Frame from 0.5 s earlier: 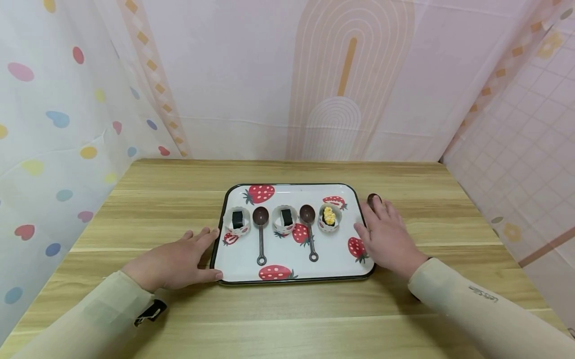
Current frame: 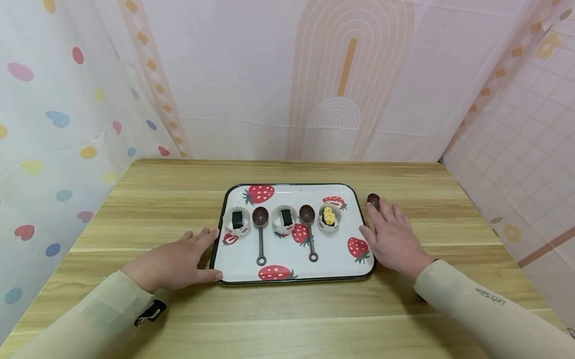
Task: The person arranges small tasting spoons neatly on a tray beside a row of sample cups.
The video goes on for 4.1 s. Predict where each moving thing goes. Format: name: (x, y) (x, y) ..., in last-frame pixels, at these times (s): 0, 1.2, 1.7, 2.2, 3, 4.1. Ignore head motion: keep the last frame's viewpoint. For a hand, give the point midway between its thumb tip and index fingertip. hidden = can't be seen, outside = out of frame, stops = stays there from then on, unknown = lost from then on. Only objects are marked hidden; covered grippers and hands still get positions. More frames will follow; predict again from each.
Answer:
right hand: (350, 215) (361, 225) (362, 230) (362, 234) stops

